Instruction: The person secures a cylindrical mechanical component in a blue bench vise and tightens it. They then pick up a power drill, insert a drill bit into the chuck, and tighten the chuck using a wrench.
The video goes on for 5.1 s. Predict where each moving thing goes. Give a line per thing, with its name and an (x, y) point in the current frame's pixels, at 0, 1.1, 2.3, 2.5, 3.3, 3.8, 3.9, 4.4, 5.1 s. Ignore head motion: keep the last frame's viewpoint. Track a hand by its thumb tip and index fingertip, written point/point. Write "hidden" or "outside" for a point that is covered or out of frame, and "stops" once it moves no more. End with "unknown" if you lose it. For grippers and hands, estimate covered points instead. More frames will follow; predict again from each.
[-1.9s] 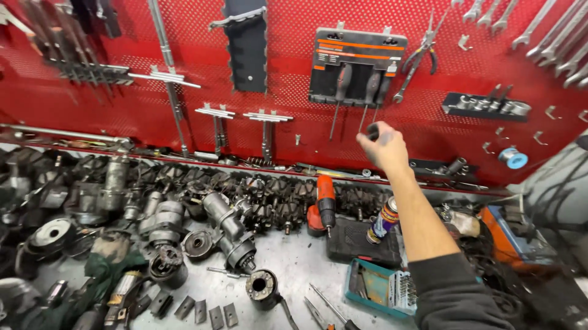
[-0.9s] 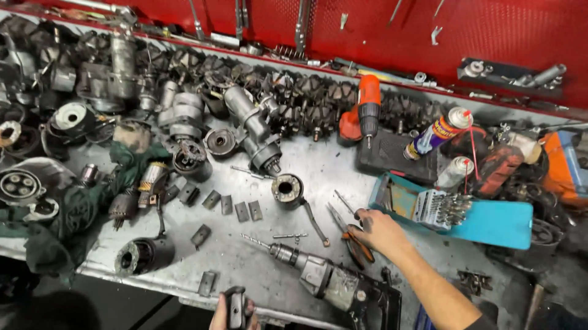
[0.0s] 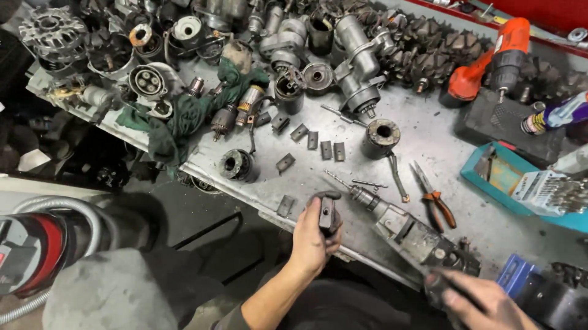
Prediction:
black-handled screwdriver: (427, 277) (343, 279) (326, 284) (324, 284) (328, 289) (416, 267) (443, 260) (486, 219) (470, 223)
small curved metal plate with a hole: (327, 214) (295, 199) (285, 200) (283, 199) (275, 216) (301, 182) (313, 173) (314, 163) (317, 176)
left hand: (315, 200)/(332, 219) (288, 191)/(302, 184) (270, 193)/(294, 195) (271, 194)/(294, 199) (256, 215)/(287, 214) (309, 182)/(302, 173) (323, 175)/(308, 165) (322, 173)/(303, 159) (336, 205)/(325, 192)
right hand: (449, 290)/(438, 271) (354, 305)/(349, 279) (334, 300)/(326, 288) (327, 302)/(326, 283) (328, 311)/(333, 283) (420, 291)/(422, 273) (444, 284)/(452, 270) (485, 239)/(505, 228) (487, 324)/(507, 319)

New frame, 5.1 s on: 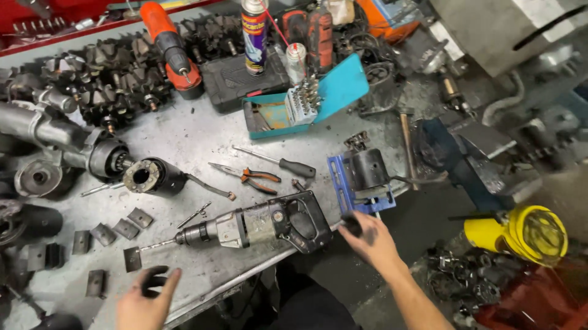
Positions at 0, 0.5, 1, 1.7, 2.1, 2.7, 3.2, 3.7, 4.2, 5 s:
black cylindrical motor housing with brush holder: (367, 169) (367, 169) (366, 187) (370, 185) (372, 182) (370, 187) (369, 187) (371, 186) (372, 184) (375, 174)
blue bench vise with screw handle: (362, 186) (362, 186) (362, 186) (373, 200) (373, 199) (368, 204) (360, 206) (362, 206) (364, 203) (373, 195)
left hand: (178, 275)/(163, 273) (305, 248)/(295, 240) (398, 201)/(386, 169) (403, 199)/(393, 163) (400, 201)/(391, 166) (398, 206)/(393, 173) (397, 207)/(396, 171) (400, 206)/(395, 173) (407, 198)/(393, 166) (408, 197)/(396, 163)
right hand: (343, 232)/(348, 215) (379, 261)/(393, 250) (383, 274)/(378, 268) (403, 250)/(397, 264) (406, 255)/(400, 266) (389, 262)/(385, 274) (372, 264)/(366, 277) (379, 267)/(376, 276) (398, 258)/(391, 266) (410, 272)/(432, 257)

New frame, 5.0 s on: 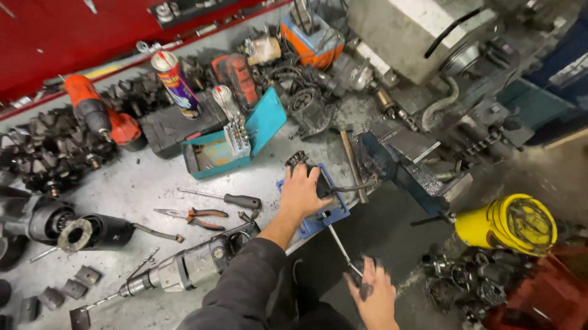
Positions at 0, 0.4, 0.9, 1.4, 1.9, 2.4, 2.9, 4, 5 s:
black cylindrical motor housing with brush holder: (314, 185) (320, 186) (319, 180) (318, 175) (326, 195) (331, 202) (319, 237) (312, 176) (304, 186)
left hand: (333, 201)/(316, 172) (324, 207)/(323, 173) (327, 205)/(319, 168) (327, 199)/(314, 157) (335, 218)/(317, 175) (314, 219)/(301, 181) (319, 248)/(312, 208) (312, 215)/(300, 188) (286, 228)/(287, 222)
right hand: (343, 275)/(362, 255) (264, 314)/(231, 298) (273, 326)/(243, 317) (346, 234)/(353, 217) (351, 188)/(318, 192) (342, 207)/(328, 192) (349, 222)/(326, 210) (333, 194)/(318, 150) (329, 201)/(308, 164)

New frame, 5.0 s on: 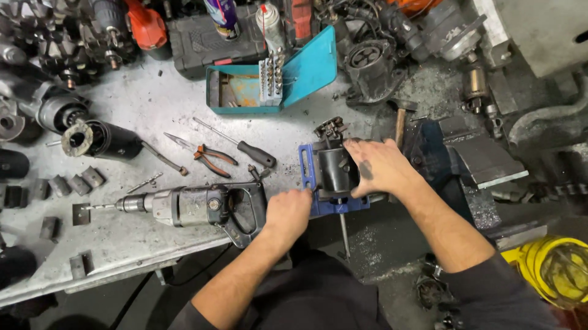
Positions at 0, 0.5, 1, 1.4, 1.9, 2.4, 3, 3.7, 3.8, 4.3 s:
black cylindrical motor housing with brush holder: (335, 169) (339, 172) (338, 169) (344, 172) (344, 176) (344, 178) (342, 172) stops
left hand: (299, 205)/(303, 199) (306, 192)/(300, 172) (337, 196)/(350, 153) (338, 199)/(352, 154) (336, 198)/(351, 157) (335, 199)/(353, 152) (336, 198)/(347, 150) (332, 199)/(348, 154) (332, 198)/(347, 153) (334, 196)/(343, 154)
right hand: (357, 196)/(349, 144) (360, 199)/(354, 145) (367, 211)/(376, 172) (337, 262)/(340, 263) (335, 261)/(333, 262) (372, 275)/(367, 271) (346, 261)/(355, 251) (335, 272)/(330, 259) (343, 270)/(349, 254) (334, 262)/(347, 256)

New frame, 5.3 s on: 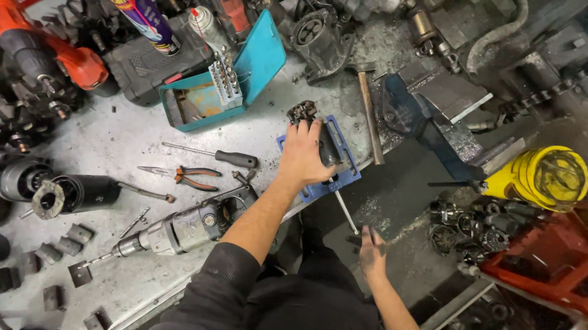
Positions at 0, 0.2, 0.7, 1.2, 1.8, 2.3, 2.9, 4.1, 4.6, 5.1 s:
right hand: (366, 227)/(363, 225) (365, 237)/(349, 233) (357, 238)/(346, 257) (344, 241)/(363, 226) (363, 226)/(370, 221) (345, 235)/(337, 238) (334, 248)/(340, 226) (345, 226)/(350, 220) (343, 226)/(349, 226) (351, 221)/(352, 224)

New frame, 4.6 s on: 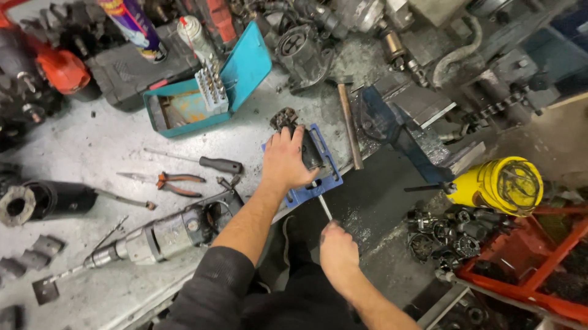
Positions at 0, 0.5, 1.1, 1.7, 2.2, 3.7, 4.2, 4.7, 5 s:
black cylindrical motor housing with brush holder: (305, 151) (305, 152) (305, 151) (300, 149) (290, 143) stops
blue bench vise with screw handle: (305, 169) (305, 170) (305, 169) (305, 166) (297, 158) stops
left hand: (315, 170)/(300, 127) (316, 171)/(299, 127) (315, 172)/(298, 127) (313, 173)/(294, 129) (271, 217)/(252, 194) (114, 270)/(111, 272) (129, 289)/(125, 289) (126, 314)/(125, 315) (129, 313)/(126, 312)
right hand: (328, 231)/(333, 231) (335, 227)/(336, 229) (337, 232)/(335, 227) (336, 225)/(336, 219) (329, 222)/(330, 200) (244, 237)/(264, 206) (223, 193)/(230, 174) (231, 174)/(208, 167) (242, 178)/(224, 166)

